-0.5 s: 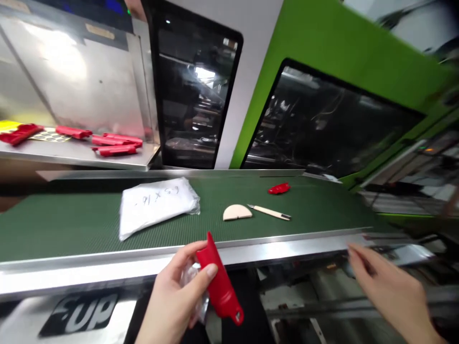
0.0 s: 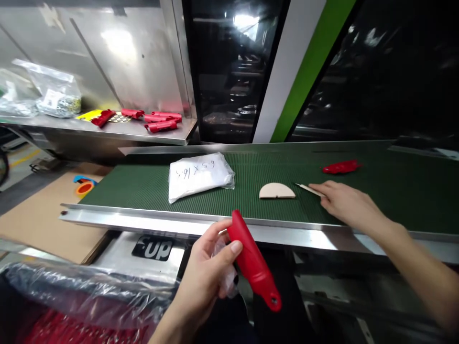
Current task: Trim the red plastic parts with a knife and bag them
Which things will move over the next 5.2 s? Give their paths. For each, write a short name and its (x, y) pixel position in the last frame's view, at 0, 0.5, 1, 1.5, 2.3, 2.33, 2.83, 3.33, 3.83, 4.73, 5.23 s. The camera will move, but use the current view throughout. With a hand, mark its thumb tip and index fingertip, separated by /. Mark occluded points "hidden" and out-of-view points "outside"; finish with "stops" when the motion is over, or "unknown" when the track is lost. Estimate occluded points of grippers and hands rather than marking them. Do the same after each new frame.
red plastic handle shell: (254, 262) (261, 283) (284, 274) (294, 288) (266, 302) (262, 310) outside outside outside outside outside
trimming knife with pale handle: (316, 192) (378, 283) outside outside outside outside (323, 310) (314, 314) (311, 310) (308, 315) outside
small clear plastic bag: (226, 270) (241, 289) (255, 302) (265, 331) (259, 322) (257, 329) outside outside outside outside outside
left hand: (242, 240)/(236, 224) (246, 258)/(244, 243) (265, 270)/(249, 246) (269, 291)/(263, 282) (259, 278)/(243, 252) (259, 281)/(245, 254) (277, 323)/(267, 288) unknown
right hand: (322, 196)/(309, 187) (328, 264)/(316, 242) (322, 324)/(321, 296) (345, 300)/(321, 289) outside/(296, 328) outside/(299, 313) (318, 303)/(295, 283) (320, 311)/(296, 290) (320, 308)/(295, 290) (319, 314)/(294, 293) (321, 341)/(289, 321)

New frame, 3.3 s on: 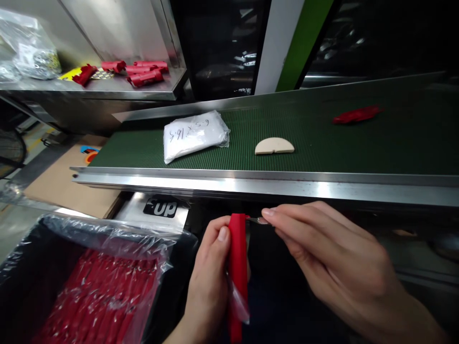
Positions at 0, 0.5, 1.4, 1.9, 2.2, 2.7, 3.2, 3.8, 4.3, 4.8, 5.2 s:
red plastic handle shell: (239, 271) (239, 276) (239, 277) (235, 267) (231, 255) (226, 237) (228, 272) (235, 276) (236, 292) (242, 301) (239, 298)
trimming knife with pale handle: (264, 221) (262, 220) (259, 223) (251, 250) (267, 269) (255, 290) (281, 234) (292, 240) (266, 245) (278, 235) (294, 245)
small clear plastic bag: (241, 304) (239, 305) (238, 304) (233, 286) (230, 272) (224, 251) (216, 261) (223, 264) (228, 342) outside (221, 341)
right hand: (289, 237)/(264, 217) (289, 235)/(264, 218) (288, 240)/(263, 221) (287, 260)/(257, 244) (291, 284)/(254, 265) (297, 290)/(265, 277) (295, 247)/(263, 231) (298, 241)/(272, 224) (292, 258)/(268, 241) (298, 245)/(276, 230) (294, 253)/(268, 242)

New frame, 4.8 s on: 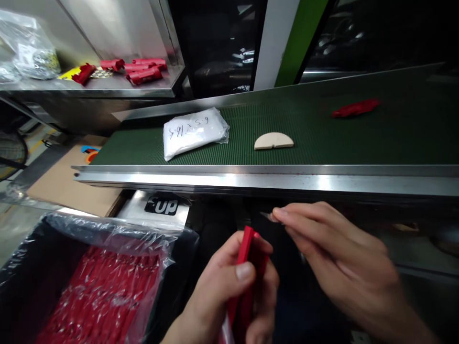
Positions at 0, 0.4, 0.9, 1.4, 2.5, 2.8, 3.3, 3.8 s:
red plastic handle shell: (242, 289) (239, 286) (239, 287) (241, 290) (243, 107) (271, 109) (268, 119) (268, 119)
red plastic handle shell: (356, 108) (356, 108) (356, 108) (356, 108) (356, 108) (356, 108) (349, 105) (307, 250)
trimming knife with pale handle: (274, 218) (290, 227) (293, 228) (311, 227) (373, 167) (388, 103) (377, 95) (407, 269)
small clear plastic bag: (227, 330) (221, 324) (220, 325) (226, 307) hidden hidden hidden (260, 248)
left hand: (247, 264)/(269, 253) (238, 248)/(260, 248) (237, 245)/(262, 246) (240, 244)/(265, 273) (258, 96)/(250, 94) (278, 110)/(274, 100) (249, 92)/(241, 123) (271, 212)/(287, 234)
right hand: (296, 234)/(274, 218) (292, 241)/(266, 231) (296, 244)/(269, 232) (313, 244)/(285, 228) (354, 155)/(347, 139) (364, 103)/(361, 98) (361, 99)/(363, 96) (353, 226)/(336, 220)

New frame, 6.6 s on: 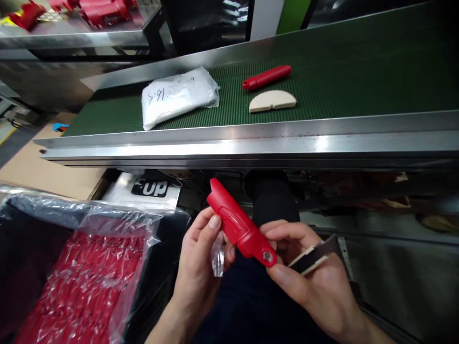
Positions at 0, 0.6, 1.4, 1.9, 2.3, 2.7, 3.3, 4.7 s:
red plastic handle shell: (242, 226) (243, 232) (233, 233) (237, 225) (221, 239) (213, 251) (207, 258) (206, 248)
trimming knife with pale handle: (312, 259) (297, 250) (256, 247) (259, 234) (267, 239) (230, 195) (224, 203) (222, 261)
small clear plastic bag: (218, 256) (225, 259) (228, 257) (230, 256) hidden hidden hidden hidden
left hand: (223, 215)/(228, 217) (230, 216)/(232, 219) (224, 221)/(229, 219) (224, 214)/(228, 211) (223, 209)/(226, 199) (213, 221)/(217, 205) (207, 226)/(218, 215) (198, 207)/(212, 209)
right hand: (266, 267)/(270, 242) (266, 248)/(258, 224) (225, 253)/(232, 242) (234, 241)/(232, 229) (241, 241)/(240, 217) (261, 207)/(228, 188) (247, 217)/(224, 202) (244, 262)/(223, 259)

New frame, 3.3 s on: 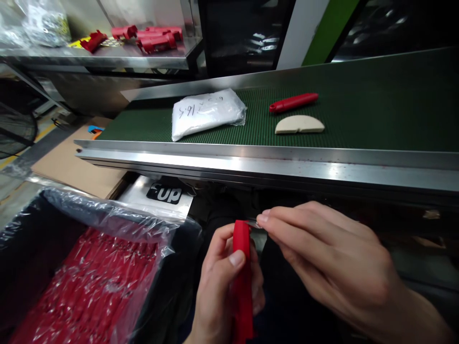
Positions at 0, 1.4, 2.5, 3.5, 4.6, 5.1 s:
red plastic handle shell: (242, 282) (236, 269) (249, 282) (259, 303) (255, 322) (253, 327)
trimming knife with pale handle: (260, 225) (250, 289) (311, 242) (313, 256) (327, 243) (340, 251)
left hand: (241, 246)/(249, 235) (228, 224)/(242, 227) (273, 262)/(256, 243) (265, 269)/(281, 268) (257, 267)/(310, 299) (253, 288)/(306, 318)
right hand: (283, 242)/(262, 224) (278, 293)/(253, 284) (310, 258)/(281, 241) (313, 273)/(287, 256) (309, 270)/(281, 261) (311, 254)/(301, 227)

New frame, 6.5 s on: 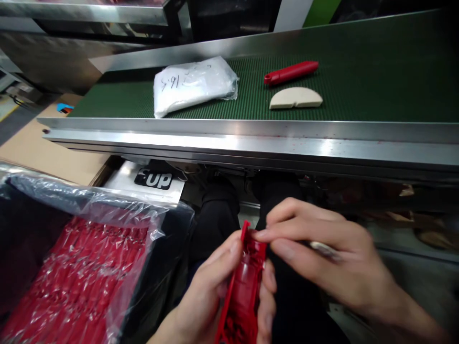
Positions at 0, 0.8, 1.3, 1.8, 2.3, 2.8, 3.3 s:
red plastic handle shell: (242, 287) (218, 232) (214, 227) (198, 251) (237, 223) (240, 238) (241, 260)
trimming knife with pale handle: (320, 248) (262, 273) (305, 201) (341, 100) (359, 110) stops
small clear plastic bag: hidden (204, 243) hidden hidden hidden (221, 228) (230, 230)
left hand: (235, 234)/(266, 246) (200, 198)/(220, 184) (196, 194)/(217, 177) (187, 205)/(215, 187) (242, 238)/(235, 196) (213, 223)/(220, 201) (238, 223)/(230, 216)
right hand: (274, 240)/(256, 237) (262, 284)/(236, 277) (320, 220)/(298, 202) (346, 101)/(339, 100) (227, 209)/(237, 221) (260, 237)/(249, 237) (250, 224)/(246, 228)

